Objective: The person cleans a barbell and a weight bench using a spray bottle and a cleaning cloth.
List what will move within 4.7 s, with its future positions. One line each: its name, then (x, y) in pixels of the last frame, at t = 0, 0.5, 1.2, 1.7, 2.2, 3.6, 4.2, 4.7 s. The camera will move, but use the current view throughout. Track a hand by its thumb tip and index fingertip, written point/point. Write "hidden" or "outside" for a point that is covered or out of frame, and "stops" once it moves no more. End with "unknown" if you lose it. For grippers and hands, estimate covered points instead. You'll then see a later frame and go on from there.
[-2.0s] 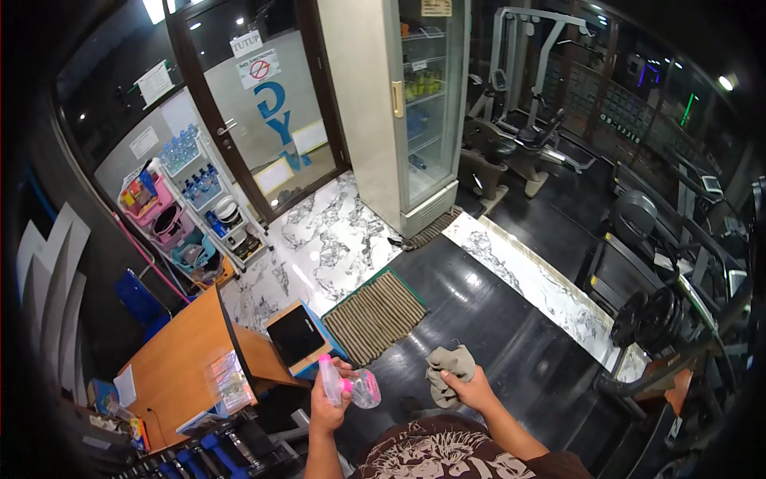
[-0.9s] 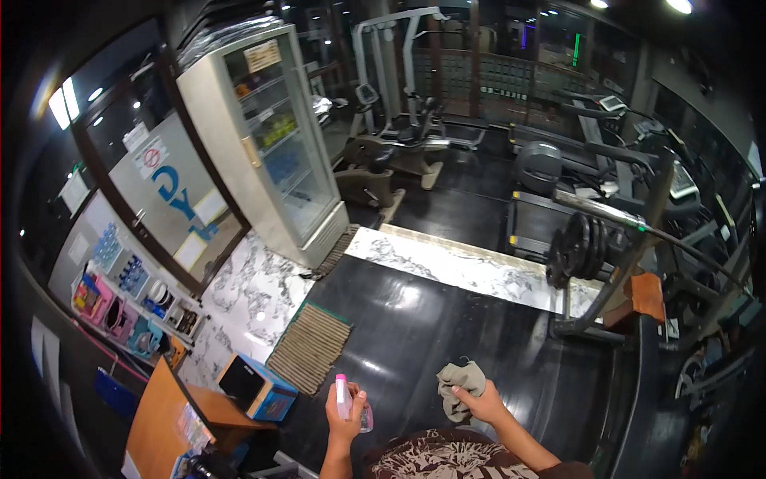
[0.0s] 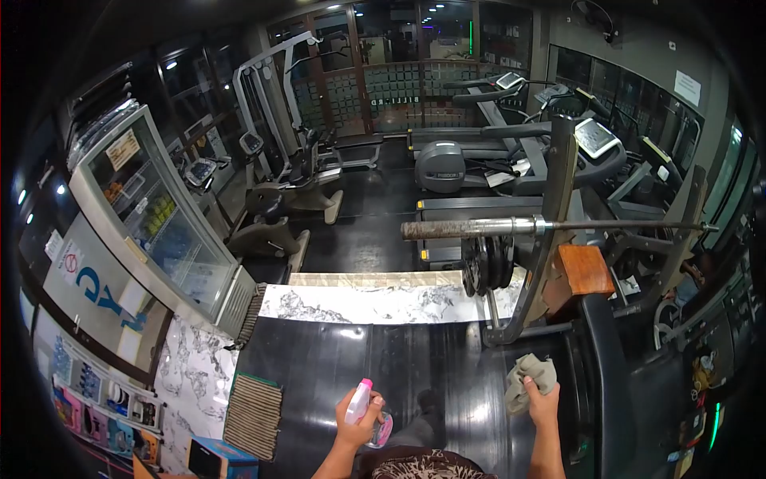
clear spray bottle with pink nozzle: (369, 414) (405, 308) (468, 271) (528, 265) (530, 263) (502, 333) (482, 330) (494, 318)
grey-green cleaning cloth: (529, 380) (526, 262) (545, 210) (558, 201) (557, 197) (414, 227) (489, 225) (415, 232)
left hand: (380, 399)/(378, 397) (414, 294)/(411, 295) (471, 260)/(469, 261) (527, 255)/(525, 258) (532, 249)/(531, 255) (497, 318)/(492, 321) (475, 316)/(471, 320) (491, 302)/(486, 307)
right hand: (525, 379)/(526, 371) (521, 265)/(521, 256) (543, 212)/(540, 206) (559, 202)/(551, 199) (557, 199)/(550, 196) (427, 227)/(414, 221) (499, 223)/(489, 223) (426, 232)/(417, 226)

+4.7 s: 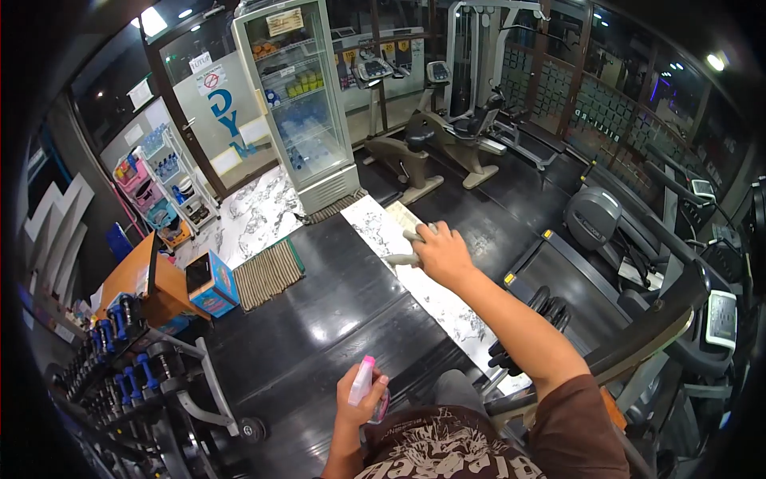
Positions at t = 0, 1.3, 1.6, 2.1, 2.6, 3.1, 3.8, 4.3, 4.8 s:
clear spray bottle with pink nozzle: (367, 389) (334, 395) (333, 396) (350, 398) (341, 399) (348, 399) (349, 400) (347, 383) (349, 394)
grey-green cleaning cloth: (409, 250) (478, 327) (433, 286) (445, 288) (409, 259) (485, 342) (432, 280) (490, 314) (415, 244)
left hand: (384, 377)/(378, 374) (348, 383)/(342, 383) (346, 383)/(341, 382) (366, 387)/(359, 387) (357, 387)/(351, 386) (362, 387)/(357, 386) (363, 388)/(357, 387) (361, 371)/(356, 368) (363, 382)/(357, 380)
right hand: (422, 260)/(418, 246) (493, 339)/(482, 324) (443, 291)/(437, 283) (461, 296)/(452, 284) (421, 260)/(416, 254) (492, 345)/(488, 341) (434, 289)/(435, 286) (505, 334)/(495, 303) (429, 241)/(425, 223)

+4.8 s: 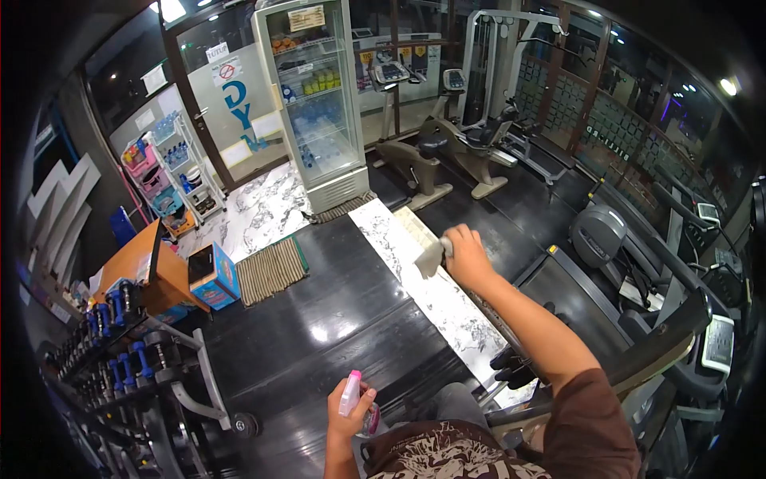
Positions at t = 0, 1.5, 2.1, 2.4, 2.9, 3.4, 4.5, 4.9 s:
clear spray bottle with pink nozzle: (358, 402) (352, 409) (367, 385) (377, 391) (389, 416) (378, 409) (372, 403) (395, 418)
grey-green cleaning cloth: (433, 255) (460, 243) (535, 322) (504, 285) (509, 303) (526, 315) (515, 307) (452, 253)
left hand: (373, 390)/(366, 388) (365, 397)/(359, 396) (382, 373)/(375, 371) (396, 380)/(387, 377) (409, 405)/(398, 386) (395, 398)/(384, 383) (389, 394)/(380, 385) (415, 407)/(407, 404)
right hand: (447, 253)/(444, 235) (450, 247)/(457, 253) (527, 327)/(534, 330) (496, 286)/(503, 289) (506, 310)/(510, 304) (522, 332)/(522, 315) (515, 330)/(511, 298) (454, 276)/(450, 263)

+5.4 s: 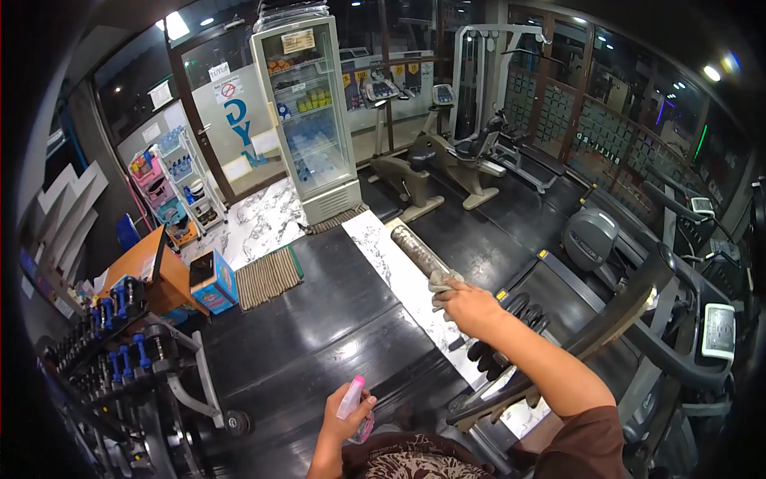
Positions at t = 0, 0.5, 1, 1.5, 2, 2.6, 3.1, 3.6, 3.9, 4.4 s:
clear spray bottle with pink nozzle: (356, 407) outside outside (416, 475) (396, 477) (375, 461) (354, 464) (352, 465) (351, 466) (344, 470)
grey-green cleaning cloth: (444, 287) (513, 348) (506, 341) (558, 388) (499, 352) (499, 384) (509, 340) (514, 335) (468, 418) (497, 355)
left hand: (374, 400)/(367, 396) (409, 475)/(401, 472) (410, 478)/(403, 474) (440, 471)/(431, 470) (419, 470)/(413, 466) (392, 451)/(385, 446) (370, 453)/(365, 448) (368, 454)/(363, 450) (367, 455)/(362, 452) (359, 460)/(354, 455)
right hand: (450, 313)/(442, 305) (534, 367)/(512, 356) (515, 366)/(501, 343) (569, 402)/(563, 381) (503, 377)/(495, 365) (512, 399)/(499, 394) (511, 361)/(510, 353) (515, 349)/(518, 346) (487, 413)/(470, 400) (506, 378)/(499, 365)

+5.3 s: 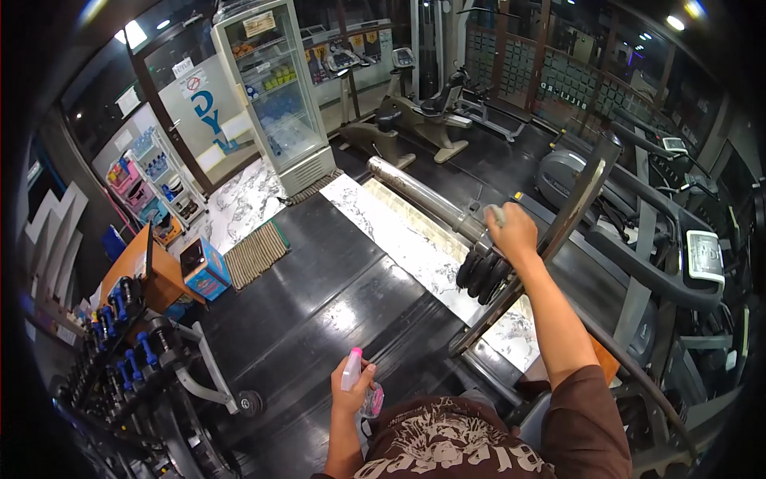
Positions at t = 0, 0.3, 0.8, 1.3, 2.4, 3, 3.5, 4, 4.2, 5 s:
clear spray bottle with pink nozzle: (360, 382) (362, 380) (424, 368) (514, 354) (541, 372) (550, 371) (558, 374) (559, 394) (545, 397) (544, 416)
grey-green cleaning cloth: (493, 218) (495, 223) (542, 214) (558, 281) (602, 317) (559, 297) (636, 297) (590, 313) (626, 338) (601, 312)
left hand: (372, 366)/(366, 364) (374, 363)/(369, 363) (443, 356)/(435, 353) (532, 343)/(524, 337) (552, 356)/(544, 357) (559, 357)/(553, 356) (569, 361)/(562, 359) (567, 380)/(561, 380) (552, 381)/(546, 381) (553, 399)/(548, 400)
right hand: (488, 212)/(502, 217) (476, 223)/(498, 220) (546, 214)/(553, 213) (573, 309)/(559, 298) (622, 332)/(606, 319) (583, 313)/(568, 307) (651, 309)/(638, 300) (607, 324)/(595, 318) (645, 349)/(631, 351) (613, 327)/(600, 326)

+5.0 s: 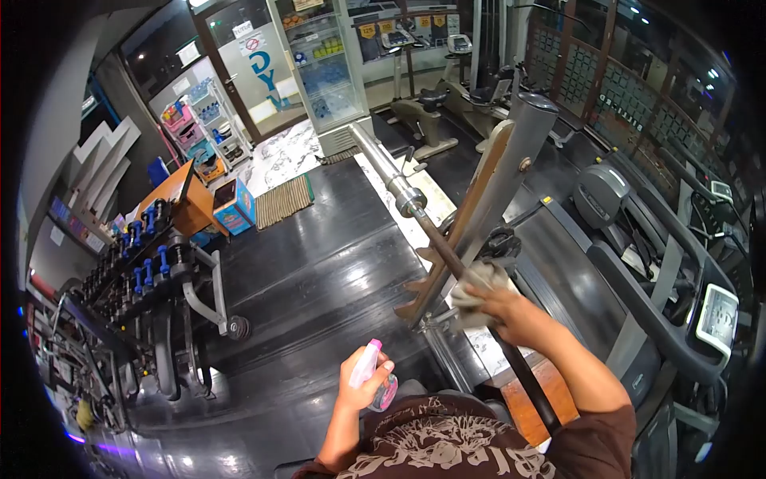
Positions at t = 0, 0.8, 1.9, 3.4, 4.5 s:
clear spray bottle with pink nozzle: (372, 375) (348, 366) (342, 361) (442, 330) (405, 343)
grey-green cleaning cloth: (480, 295) (424, 251) (481, 269) (506, 158) (467, 235)
left hand: (391, 364)/(384, 361) (371, 361)/(365, 356) (361, 355)/(357, 351) (471, 325)/(462, 321) (426, 330)/(416, 329)
right hand: (497, 322)/(471, 309) (441, 272)/(421, 255) (498, 290)/(492, 267) (495, 201)/(484, 172) (476, 262)/(468, 255)

